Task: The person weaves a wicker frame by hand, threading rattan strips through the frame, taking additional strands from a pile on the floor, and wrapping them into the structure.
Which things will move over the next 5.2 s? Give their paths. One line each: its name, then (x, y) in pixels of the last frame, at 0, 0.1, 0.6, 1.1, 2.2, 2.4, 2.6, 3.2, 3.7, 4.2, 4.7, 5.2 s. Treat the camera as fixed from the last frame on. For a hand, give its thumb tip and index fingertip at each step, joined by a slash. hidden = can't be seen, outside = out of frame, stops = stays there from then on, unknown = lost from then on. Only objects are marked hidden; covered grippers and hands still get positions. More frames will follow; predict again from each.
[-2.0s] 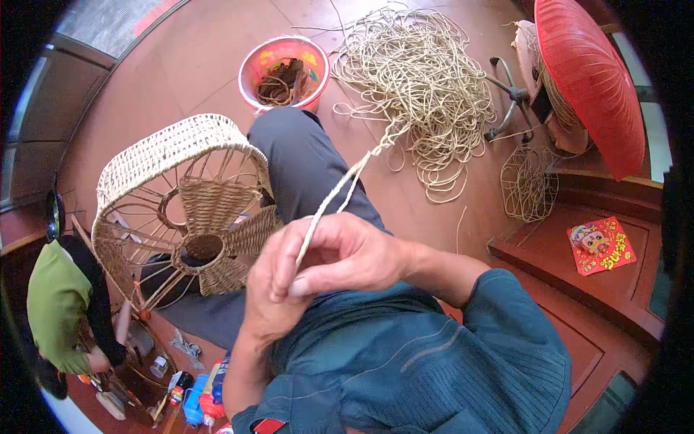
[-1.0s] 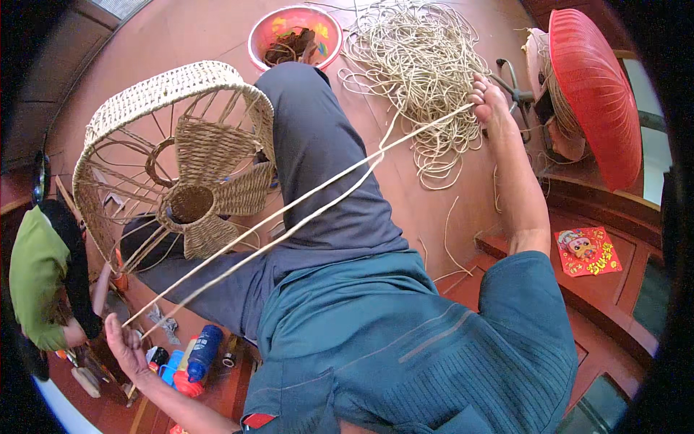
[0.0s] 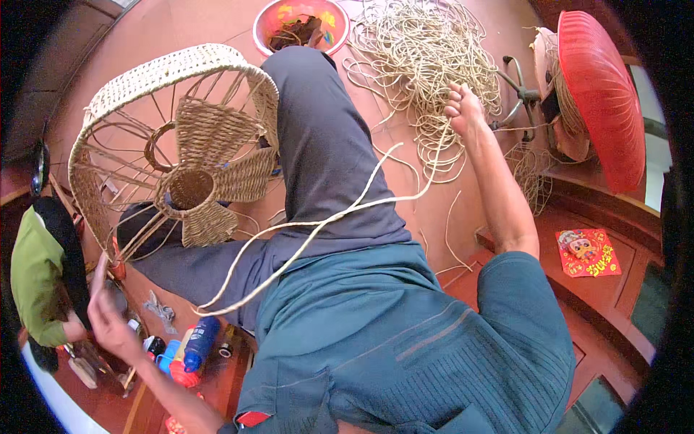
long rattan strand: (325, 222) (324, 220) (325, 231) (228, 220) (179, 293) (240, 293) (182, 291) (208, 304) (209, 314) (166, 323) stops
left hand: (109, 298)/(105, 291) (181, 273)/(170, 248) (332, 236)/(312, 199) (148, 294)/(153, 299) (210, 226)/(195, 195) (166, 240)/(175, 219) (132, 263)/(134, 246) (142, 230)/(138, 205) (120, 193)/(115, 186) (120, 177)/(119, 169) (136, 181)/(125, 174) (168, 144)/(162, 138)
right hand: (463, 81)/(452, 82) (453, 72)/(440, 72) (283, 168)/(265, 174) (329, 108)/(307, 118) (239, 260)/(241, 262) (240, 263)/(247, 268) (278, 241)/(282, 230) (300, 255)/(312, 247) (240, 206)/(239, 193) (162, 146)/(157, 135) (181, 162)/(185, 150) (165, 112)/(175, 102)

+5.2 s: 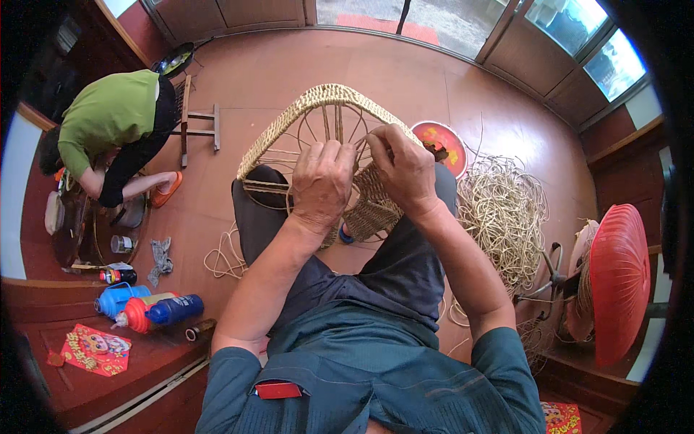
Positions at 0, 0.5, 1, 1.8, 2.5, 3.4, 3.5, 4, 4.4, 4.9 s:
long rattan strand: (222, 258) (222, 259) (225, 256) (229, 255) (230, 254) (234, 254) (231, 256) (226, 254) (294, 187) (280, 194)
left hand: (351, 157)/(351, 150) (354, 156)/(353, 151) (331, 166)/(330, 153) (340, 159)/(334, 152) (338, 147)/(327, 150) (333, 171)/(333, 166) (333, 175)/(335, 168) (286, 169)/(278, 139) (273, 175)/(273, 164) (244, 215)/(242, 216)
right hand: (372, 140)/(380, 141) (367, 146)/(366, 144) (367, 151)/(373, 146) (363, 165)/(367, 157) (349, 164)/(355, 161) (350, 176)/(347, 167) (350, 180)/(347, 169) (358, 178)/(362, 170) (356, 175)/(361, 171) (353, 176)/(353, 169)

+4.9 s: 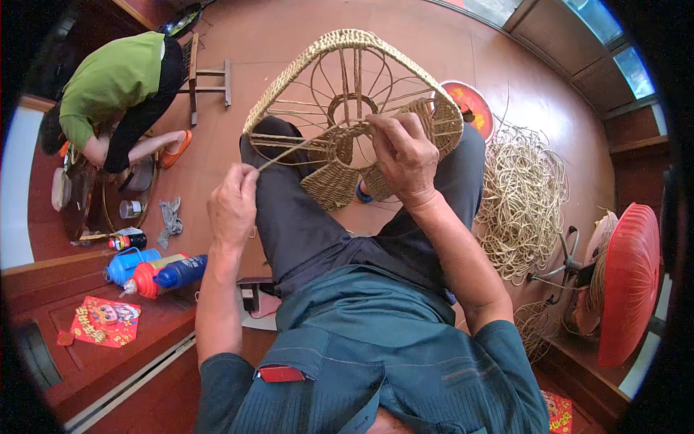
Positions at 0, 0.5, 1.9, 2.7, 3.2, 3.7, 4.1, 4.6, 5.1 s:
long rattan strand: (293, 149) (289, 156) (306, 104) (334, 112) (447, 175) (444, 198) (392, 203) (432, 208) (404, 210)
left hand: (254, 172)/(252, 174) (257, 177)/(254, 178) (294, 97)/(297, 99) (309, 115)/(308, 105) (383, 190)/(379, 180) (348, 195)/(349, 186) (347, 201)/(349, 192) (350, 195)/(347, 188) (347, 195)/(342, 184)
right hand: (375, 132)/(375, 123) (370, 131)/(361, 120) (334, 119)/(319, 72) (350, 141)/(345, 84) (561, 145)/(561, 130) (579, 199)/(580, 199) (409, 158)/(416, 141) (605, 194)/(604, 187) (432, 145)/(437, 123)

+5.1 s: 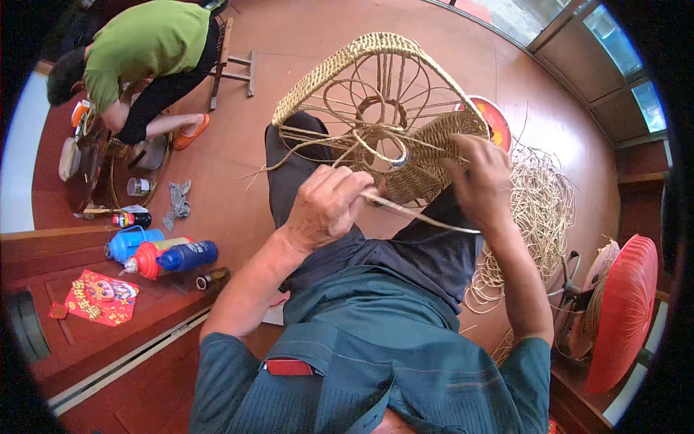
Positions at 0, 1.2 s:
long rattan strand: (423, 218) (399, 229)
left hand: (370, 197)/(367, 186) (309, 131)/(314, 143)
right hand: (455, 158)/(462, 136) (414, 145)/(416, 139)

